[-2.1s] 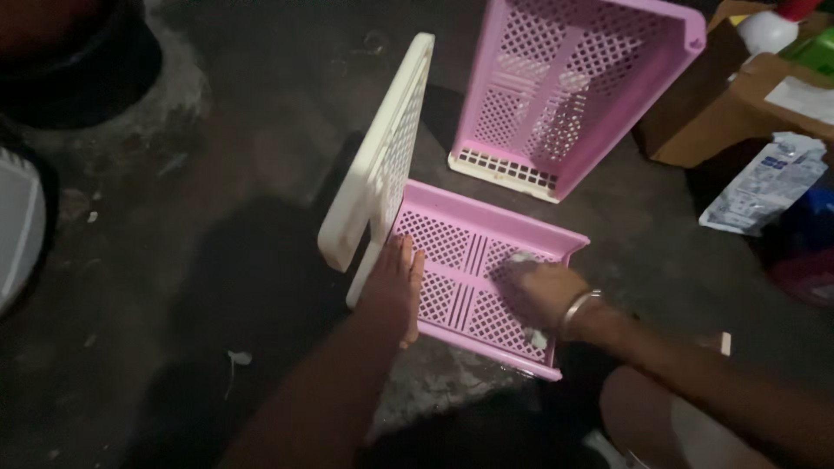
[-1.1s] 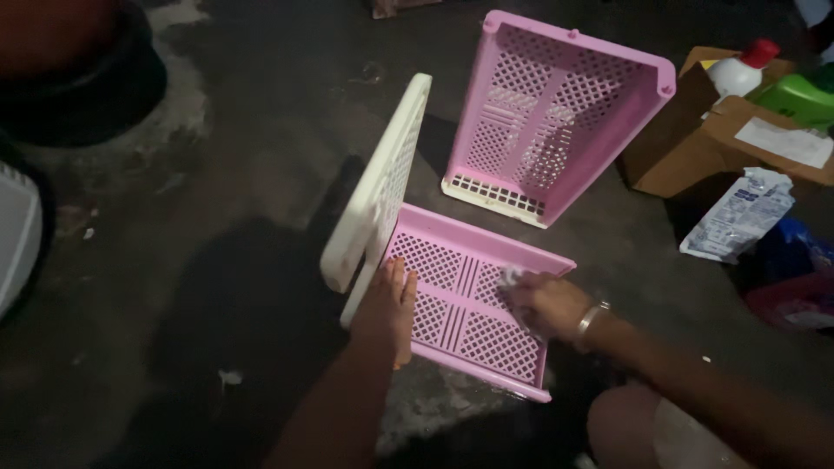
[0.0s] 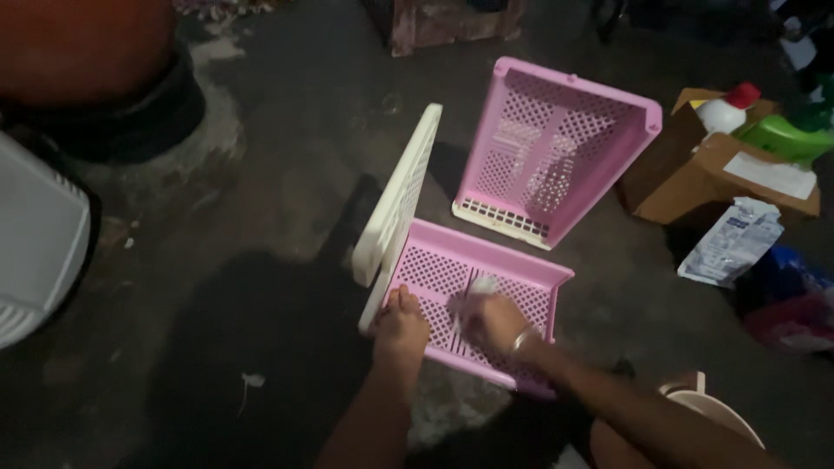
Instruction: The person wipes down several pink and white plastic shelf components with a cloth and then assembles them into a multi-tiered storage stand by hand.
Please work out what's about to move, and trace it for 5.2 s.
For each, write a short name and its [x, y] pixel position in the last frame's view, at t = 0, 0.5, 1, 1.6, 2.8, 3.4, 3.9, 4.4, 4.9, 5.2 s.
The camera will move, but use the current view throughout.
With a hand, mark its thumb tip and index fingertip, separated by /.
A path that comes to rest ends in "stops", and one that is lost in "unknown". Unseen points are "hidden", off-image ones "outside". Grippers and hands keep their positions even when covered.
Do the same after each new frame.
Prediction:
pink perforated shelf tray with white side panels: [467, 309] [467, 306] [471, 310] [469, 311] [490, 266] [469, 317] [438, 335] [456, 324] [447, 322] [456, 323]
small white cloth: [480, 290] [441, 306] [428, 270] [494, 233] [532, 264] [517, 246] [488, 293] [435, 353] [423, 311] [480, 404]
left hand: [415, 309]/[407, 291] [404, 322]/[399, 315] [402, 331]/[400, 325] [409, 333]/[402, 321] [476, 210]/[475, 209] [408, 206]/[421, 228] [342, 268]/[375, 280] [347, 264]/[377, 279] [340, 265]/[378, 274] [342, 261]/[371, 270]
right hand: [468, 323]/[461, 316] [456, 318]/[442, 298] [438, 282]/[429, 265] [501, 266]/[498, 242] [518, 283]/[548, 256] [517, 256]/[524, 239] [490, 307]/[498, 284] [433, 382]/[424, 354] [425, 324]/[431, 301] [479, 406]/[470, 377]

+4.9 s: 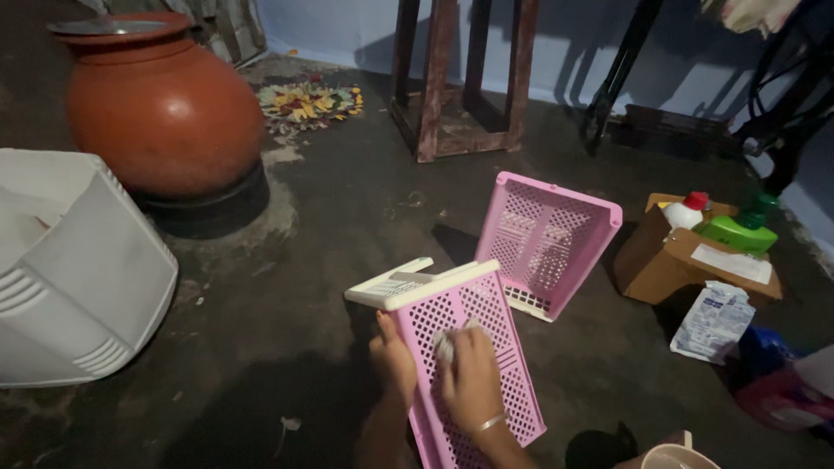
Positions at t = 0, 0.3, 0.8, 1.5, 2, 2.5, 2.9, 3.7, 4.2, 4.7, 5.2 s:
small white cloth: [448, 345] [496, 437] [447, 347] [442, 320] [498, 350] [525, 385] [445, 348] [488, 346] [511, 441] [488, 423] [511, 347]
right hand: [450, 356]/[454, 338] [495, 441]/[487, 412] [441, 383]/[438, 349] [441, 337]/[444, 318] [496, 360]/[508, 344] [512, 394]/[517, 380] [449, 372]/[450, 348] [485, 348]/[498, 337] [504, 452]/[512, 432] [482, 453]/[474, 428] [510, 360]/[513, 344]

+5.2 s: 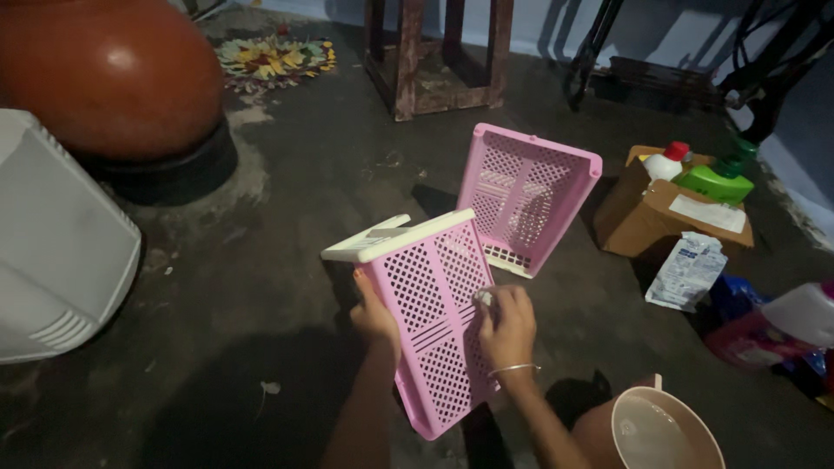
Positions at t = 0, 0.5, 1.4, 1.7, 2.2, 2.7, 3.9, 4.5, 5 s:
small white cloth: [485, 298] [484, 347] [401, 295] [460, 418] [394, 268] [458, 285] [516, 345] [488, 283] [508, 290]
left hand: [359, 272]/[386, 286] [364, 270]/[384, 287] [363, 273]/[398, 287] [365, 276]/[398, 280] [371, 278]/[401, 293] [370, 274]/[402, 292] [372, 278]/[403, 290] [376, 277]/[406, 293] [377, 276]/[408, 295]
right hand: [484, 312]/[487, 296] [489, 366]/[488, 344] [414, 322]/[402, 299] [457, 437]/[447, 410] [403, 305]/[394, 277] [474, 324]/[466, 293] [505, 370]/[495, 354] [472, 304]/[470, 287] [506, 300]/[515, 292]

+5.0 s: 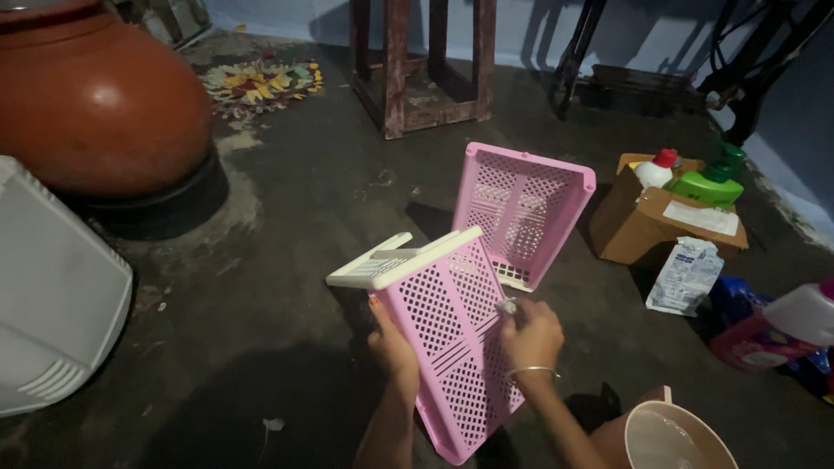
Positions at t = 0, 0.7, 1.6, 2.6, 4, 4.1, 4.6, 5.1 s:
pink perforated shelf tray with white side panels: [464, 343] [462, 342] [463, 340] [456, 338] [483, 337] stops
small white cloth: [508, 307] [511, 345] [491, 418] [485, 296] hidden hidden [676, 460] hidden
left hand: [375, 300]/[408, 317] [374, 300]/[404, 317] [376, 298]/[406, 317] [375, 300]/[404, 315] [664, 408]/[656, 380] [663, 405]/[655, 383] [650, 407]/[650, 390] [655, 395]/[646, 393]
right hand: [507, 318]/[514, 309] [513, 361]/[512, 339] [502, 445]/[486, 420] [496, 317]/[493, 299] [687, 461]/[671, 447] [686, 458]/[676, 446] [683, 440]/[672, 428] [692, 464]/[650, 415]

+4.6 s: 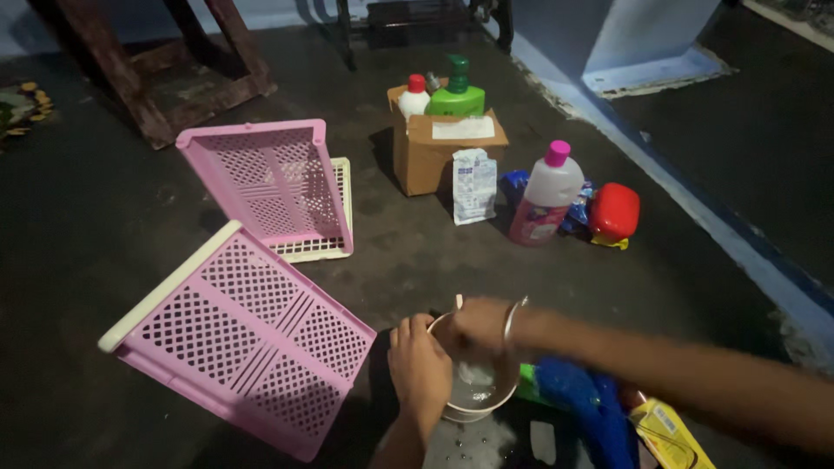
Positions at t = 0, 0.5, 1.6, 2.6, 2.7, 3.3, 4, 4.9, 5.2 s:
small white cloth: [469, 369] hidden [477, 345] [475, 356] [474, 355] [486, 350] [504, 341] stops
left hand: [432, 336]/[430, 320] [429, 325]/[427, 325] [445, 315]/[472, 320] [465, 321]/[470, 320] [467, 324]/[468, 324] [461, 306]/[485, 332] [446, 271]/[483, 285] [434, 296]/[456, 299] [440, 293]/[462, 300]
right hand: [469, 350]/[463, 342] [474, 369]/[437, 342] [492, 362]/[478, 350] [489, 327]/[484, 325] [492, 307]/[488, 312] [490, 300]/[490, 310] [480, 301]/[467, 301] [457, 281]/[478, 314] [459, 282]/[484, 312]

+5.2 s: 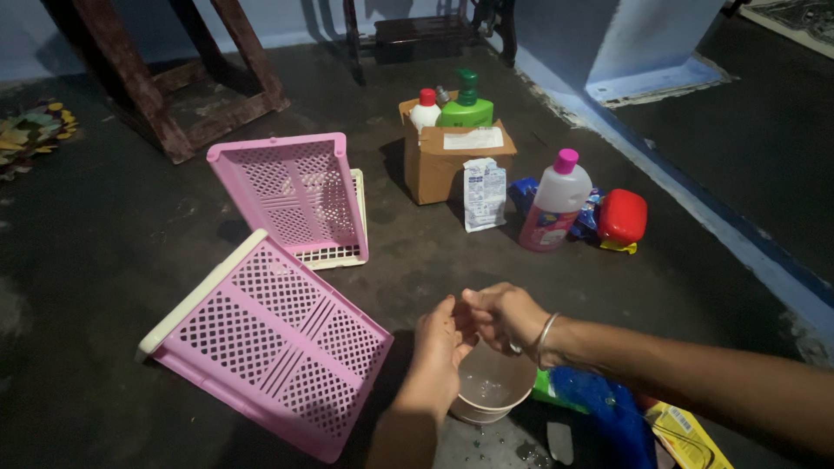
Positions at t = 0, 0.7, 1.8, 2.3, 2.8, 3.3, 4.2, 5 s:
small white cloth: [515, 347] [478, 311] hidden hidden hidden [373, 300] [302, 324] [239, 269]
left hand: [449, 298]/[471, 305] [440, 312]/[448, 313] [434, 314]/[447, 313] [439, 316]/[449, 310] [445, 318]/[446, 308] [367, 284]/[357, 284] [258, 246]/[256, 248] [143, 244]/[119, 249]
right hand: [468, 287]/[492, 316] [470, 321]/[460, 309] [458, 287]/[490, 311] [466, 327]/[467, 343] [468, 347]/[470, 358] [376, 304]/[371, 288] [358, 307]/[325, 296] [265, 195]/[253, 200]

